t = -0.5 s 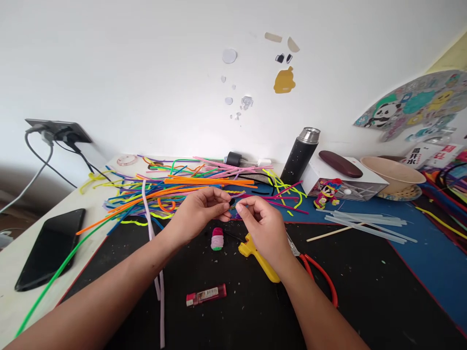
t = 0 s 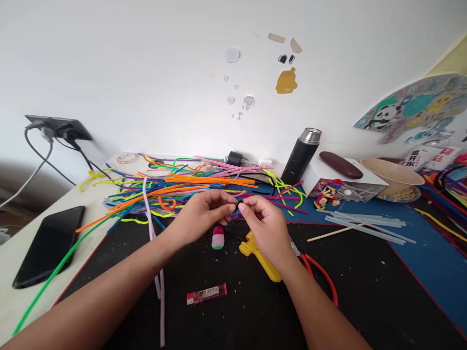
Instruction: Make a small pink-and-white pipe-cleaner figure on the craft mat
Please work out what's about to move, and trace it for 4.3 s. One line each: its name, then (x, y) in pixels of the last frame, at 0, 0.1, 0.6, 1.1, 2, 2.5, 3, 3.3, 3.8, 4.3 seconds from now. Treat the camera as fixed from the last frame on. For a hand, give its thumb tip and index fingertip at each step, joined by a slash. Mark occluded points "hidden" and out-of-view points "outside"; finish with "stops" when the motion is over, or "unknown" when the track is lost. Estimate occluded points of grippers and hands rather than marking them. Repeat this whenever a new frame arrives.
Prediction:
short black pipe cleaner: (238, 205) (238, 206) (234, 208) (235, 203) (233, 206) (232, 206) (233, 210) (229, 201) (230, 202) (235, 204)
left hand: (240, 208)/(237, 207) (238, 209)/(235, 212) (237, 213)/(230, 216) (238, 209)/(230, 211) (229, 200)/(222, 203) (232, 206)/(226, 210) (231, 210)/(226, 214) (227, 201)/(221, 206) (229, 203)/(222, 206) (232, 206)/(228, 210)
right hand: (240, 204)/(240, 209) (241, 204)/(241, 210) (237, 207)/(237, 213) (237, 207)/(237, 211) (236, 213)/(239, 217) (235, 210)/(236, 214) (238, 202)/(241, 212) (247, 200)/(256, 220) (240, 206)/(240, 212) (234, 210)/(233, 208)

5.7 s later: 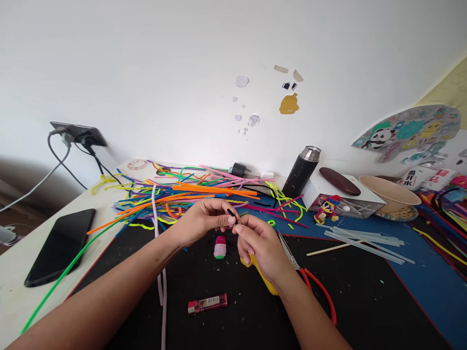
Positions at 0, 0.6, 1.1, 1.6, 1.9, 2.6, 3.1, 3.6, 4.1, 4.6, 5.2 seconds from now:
short black pipe cleaner: (234, 216) (234, 212) (234, 212) (232, 215) (230, 211) (231, 212) (232, 211) (230, 211) (225, 218) (228, 211) (229, 210)
left hand: (240, 221)/(236, 221) (239, 216)/(232, 220) (239, 211)/(226, 213) (234, 207)/(224, 215) (241, 215)/(229, 220) (240, 215)/(227, 221) (243, 217)/(230, 222) (240, 213)/(227, 219) (233, 224)/(224, 227) (235, 208)/(223, 214) (237, 217)/(232, 220)
right hand: (236, 224)/(237, 234) (238, 222)/(239, 232) (232, 221)/(234, 228) (234, 220)/(233, 230) (234, 222)/(234, 232) (235, 222)/(230, 230) (236, 219)/(234, 230) (235, 219)/(233, 231) (228, 228)/(229, 240) (232, 222)/(230, 234) (235, 222)/(234, 236)

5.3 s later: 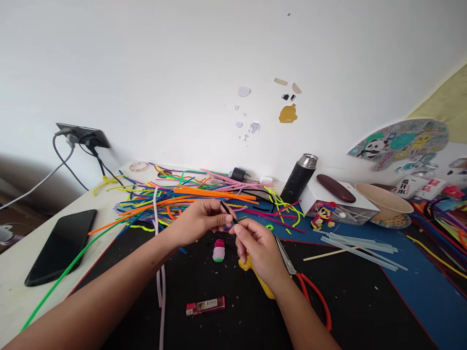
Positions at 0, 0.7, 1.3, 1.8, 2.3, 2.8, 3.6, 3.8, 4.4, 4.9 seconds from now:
short black pipe cleaner: (228, 213) (230, 214) (231, 217) (232, 217) (241, 222) (241, 226) (235, 224) (236, 224) (235, 235) (231, 209)
left hand: (236, 219)/(229, 224) (233, 217)/(231, 222) (233, 219)/(233, 222) (235, 220)/(235, 223) (237, 231)/(249, 229) (244, 232)/(233, 240) (236, 227)/(226, 237) (239, 226)/(226, 237) (235, 230)/(242, 230) (239, 214)/(228, 218)
right hand: (235, 224)/(232, 235) (235, 224)/(234, 230) (235, 225)/(236, 234) (238, 228)/(242, 237) (245, 223)/(248, 231) (244, 227)/(245, 233) (240, 223)/(238, 224) (241, 222)/(239, 227) (241, 221)/(241, 229) (242, 218)/(240, 225)

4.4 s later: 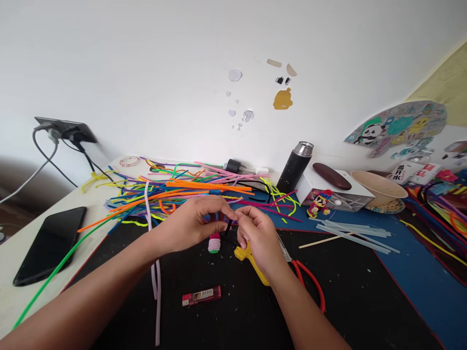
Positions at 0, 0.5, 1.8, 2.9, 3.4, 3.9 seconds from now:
short black pipe cleaner: (228, 227) (224, 200) (230, 214) (226, 202) (229, 208) (227, 208)
left hand: (228, 221)/(236, 221) (232, 205)/(221, 209) (226, 216)/(225, 221) (233, 210)/(223, 213) (225, 211)/(224, 216) (223, 206)/(228, 210)
right hand: (234, 212)/(235, 220) (235, 208)/(234, 216) (227, 226)/(231, 234) (231, 218)/(233, 225) (227, 220)/(229, 227) (235, 209)/(233, 216)

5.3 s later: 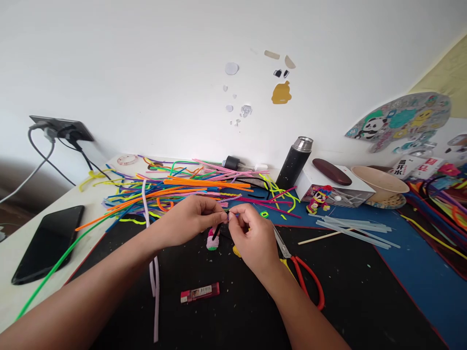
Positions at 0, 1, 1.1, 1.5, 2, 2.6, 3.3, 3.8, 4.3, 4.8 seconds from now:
short black pipe cleaner: (217, 229) (230, 223) (230, 223) (222, 218) (221, 222) (223, 222) (222, 223) (225, 216) (225, 202) (219, 195)
left hand: (232, 218)/(220, 228) (232, 227)/(224, 239) (232, 224)/(223, 235) (224, 210)/(219, 219) (228, 215)/(221, 230) (232, 217)/(221, 236) (231, 215)/(219, 234) (229, 205)/(226, 223) (233, 208)/(226, 210) (230, 197)/(216, 206)
right hand: (232, 216)/(229, 218) (235, 216)/(236, 220) (234, 214)/(235, 218) (235, 207)/(234, 213) (233, 207)/(229, 212) (235, 207)/(234, 216) (235, 207)/(236, 217) (238, 205)/(240, 217) (237, 204)/(240, 218) (237, 205)/(236, 211)

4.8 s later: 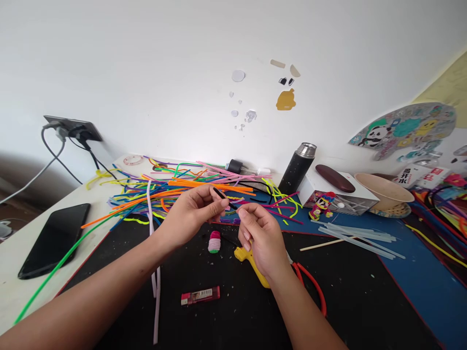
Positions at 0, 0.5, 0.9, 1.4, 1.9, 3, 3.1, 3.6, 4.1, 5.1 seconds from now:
short black pipe cleaner: (223, 198) (226, 202) (227, 203) (228, 207) (230, 216) (226, 204) (226, 205) (229, 209) (229, 208) (237, 212)
left hand: (234, 201)/(220, 208) (238, 205)/(221, 212) (238, 207)/(224, 213) (232, 211)/(224, 218) (226, 217)/(225, 224) (236, 211)/(224, 214) (235, 211)/(224, 215) (229, 211)/(225, 217) (229, 211)/(226, 217) (239, 214)/(233, 212)
right hand: (240, 208)/(239, 214) (238, 210)/(239, 216) (236, 213)/(240, 221) (231, 224)/(236, 229) (227, 229)/(233, 234) (236, 212)/(240, 219) (235, 213)/(240, 220) (231, 224)/(236, 228) (228, 221)/(231, 227) (240, 208)/(240, 216)

